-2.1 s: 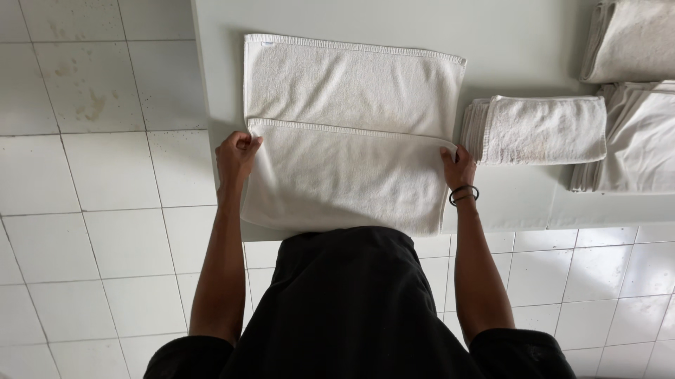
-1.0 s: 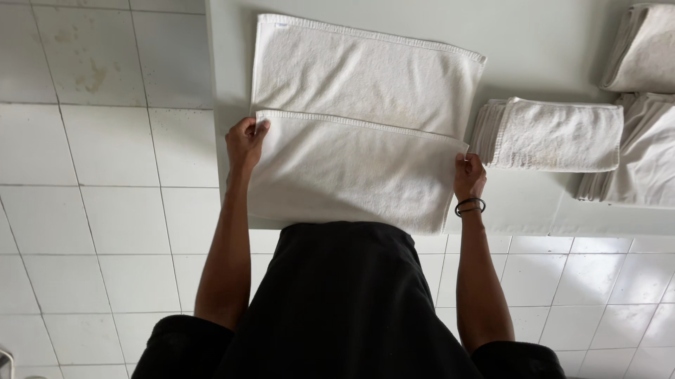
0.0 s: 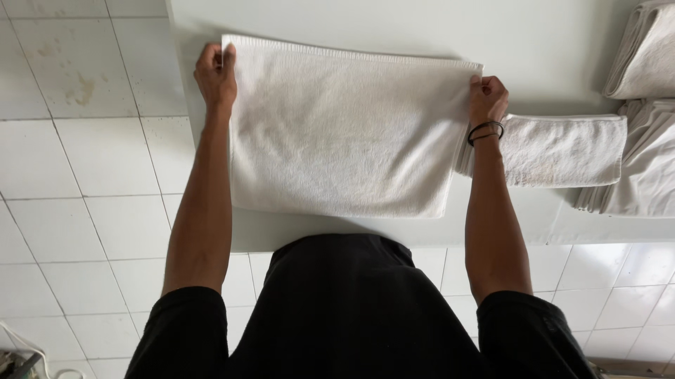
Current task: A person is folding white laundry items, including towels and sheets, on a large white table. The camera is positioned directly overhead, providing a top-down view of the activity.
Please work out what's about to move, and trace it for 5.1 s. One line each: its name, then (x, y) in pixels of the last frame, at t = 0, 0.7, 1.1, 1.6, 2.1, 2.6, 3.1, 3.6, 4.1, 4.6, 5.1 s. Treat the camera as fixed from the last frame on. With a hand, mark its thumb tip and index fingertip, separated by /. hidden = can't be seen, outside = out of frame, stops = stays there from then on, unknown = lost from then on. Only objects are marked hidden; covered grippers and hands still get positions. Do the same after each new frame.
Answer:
white terry towel: (346, 132) (343, 139) (340, 163) (334, 174) (344, 145) (345, 135) (348, 139) (333, 197) (328, 213) (332, 223) (326, 212)
left hand: (236, 28)/(229, 55) (242, 209)/(235, 211) (241, 228)/(225, 221) (223, 242)/(213, 213) (233, 98)/(233, 95) (232, 81)/(229, 84) (250, 166)/(234, 164) (241, 222)/(233, 221) (269, 207)/(230, 190) (295, 229)/(273, 198) (250, 225)/(214, 214)
right hand: (475, 69)/(473, 87) (429, 215)/(441, 223) (430, 235)/(451, 229) (462, 243)/(462, 235) (461, 121)/(469, 121) (461, 102)/(470, 102) (438, 173)/(460, 169) (419, 225)/(433, 221) (411, 212)/(440, 214) (378, 227)/(387, 205) (423, 225)/(429, 233)

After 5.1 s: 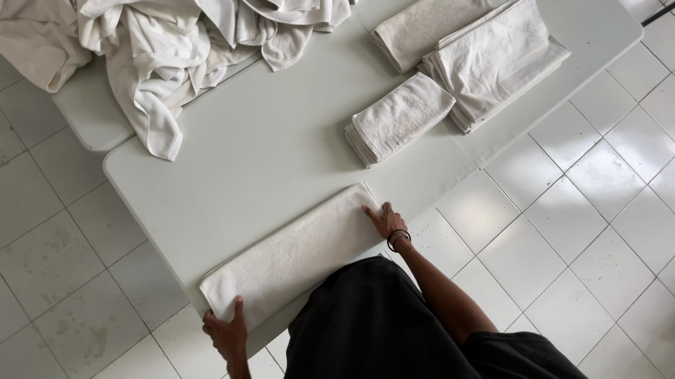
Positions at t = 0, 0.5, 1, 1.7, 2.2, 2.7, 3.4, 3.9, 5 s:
white terry towel: (295, 256) (338, 242) (402, 199) outside (439, 19) (431, 18) stops
wrinkled white pillowcase: hidden hidden hidden hidden hidden hidden hidden (221, 1) outside
left hand: (240, 301)/(211, 317) (276, 276)/(266, 283) (331, 209)/(330, 232) outside (392, 26)/(388, 49) (380, 100)/(370, 99) (358, 247)/(333, 232) (315, 263)/(302, 250) outside
right hand: (362, 209)/(382, 218) (409, 202)/(427, 212) (474, 151)/(472, 149) outside outside (496, 18)/outside (410, 191)/(387, 176) (344, 204)/(346, 165) (350, 206)/(345, 173)

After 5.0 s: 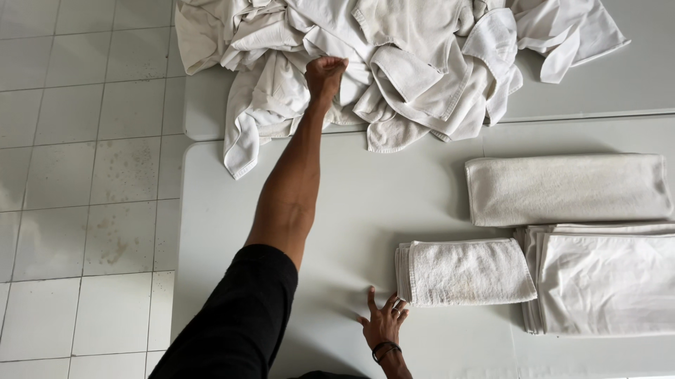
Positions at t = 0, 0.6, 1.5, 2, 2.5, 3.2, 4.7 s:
wrinkled white pillowcase: (337, 44) (329, 119) (292, 231) (295, 253) (301, 251) (243, 232) (316, 281)
left hand: (356, 53)/(352, 58) (312, 189)/(309, 198) outside/(245, 378) outside (303, 302)/(285, 286) (237, 257)/(225, 254) (329, 357)/(331, 347)
right hand: (356, 319)/(371, 285) (356, 319)/(371, 285) (358, 323)/(372, 289) (348, 338)/(353, 315) (337, 371)/(352, 350) (351, 361)/(350, 346) (295, 309)/(298, 298)

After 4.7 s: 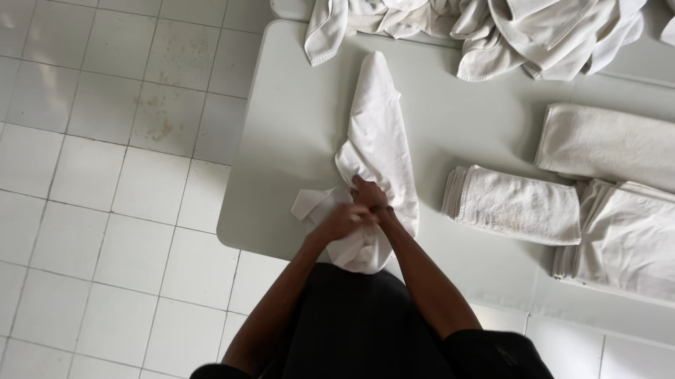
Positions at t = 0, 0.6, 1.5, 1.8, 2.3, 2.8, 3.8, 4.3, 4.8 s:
wrinkled white pillowcase: (374, 168) (369, 209) (344, 203) (336, 205) (337, 202) (346, 198) (366, 132) (341, 150) (332, 167)
left hand: (376, 228)/(378, 222) (256, 255)/(250, 252) (278, 172)/(279, 172) (253, 201)/(251, 207) (299, 174)/(292, 166) (358, 150)/(350, 148) (309, 171)/(297, 145) (251, 237)/(234, 216) (239, 264)/(229, 264)
right hand: (345, 192)/(349, 184) (433, 241)/(437, 256) (433, 226)/(430, 234) (410, 242)/(419, 245) (414, 208)/(430, 222) (410, 178)/(439, 176) (417, 175)/(435, 177) (326, 239)/(323, 205) (322, 268)/(323, 265)

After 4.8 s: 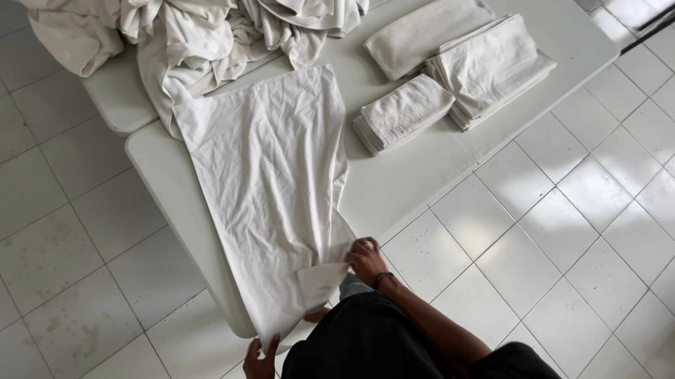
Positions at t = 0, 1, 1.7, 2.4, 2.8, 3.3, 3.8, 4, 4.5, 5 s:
wrinkled white pillowcase: (276, 195) (295, 221) (294, 217) (290, 179) (289, 172) (287, 177) (289, 191) (288, 187) (286, 177) (278, 156)
left hand: (280, 334)/(271, 345) (281, 352)/(274, 365) (229, 360)/(227, 364) (208, 213)/(181, 207) (240, 271)/(230, 276) (231, 292)/(230, 296) (228, 265)/(225, 277) (221, 228)/(215, 239) (187, 189)/(189, 198) (178, 117)/(177, 129)
right hand: (341, 266)/(339, 264) (406, 299)/(421, 275) (430, 259)/(431, 253) (391, 156)/(386, 155) (381, 210)/(391, 210) (395, 215)/(399, 216) (381, 201)/(391, 204) (368, 175)/(376, 177) (357, 137)/(360, 140) (326, 79)/(334, 84)

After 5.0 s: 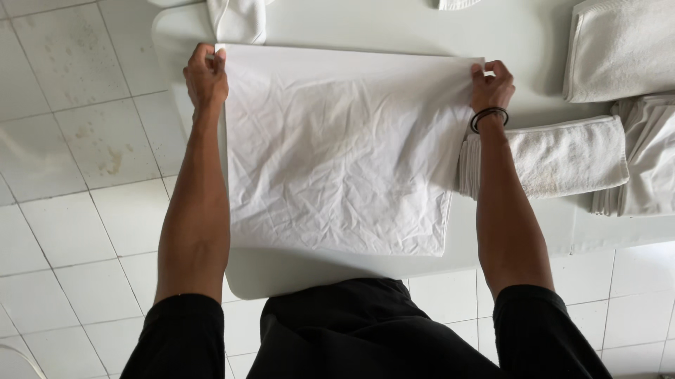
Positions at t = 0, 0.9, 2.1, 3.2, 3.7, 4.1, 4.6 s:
wrinkled white pillowcase: (343, 153) (338, 152) (329, 236) (364, 253) (401, 218) (402, 211) (353, 228)
left hand: (226, 36)/(221, 54) (245, 235)/(231, 232) (250, 308)/(256, 298) (240, 239)/(236, 225) (411, 129)/(401, 123) (378, 150)/(358, 136) (267, 232)/(246, 232)
right hand: (474, 55)/(480, 68) (426, 212)/(441, 208) (252, 300)/(239, 285) (402, 337)/(389, 340) (471, 256)/(460, 259) (440, 266)/(436, 282) (395, 301)/(392, 297)

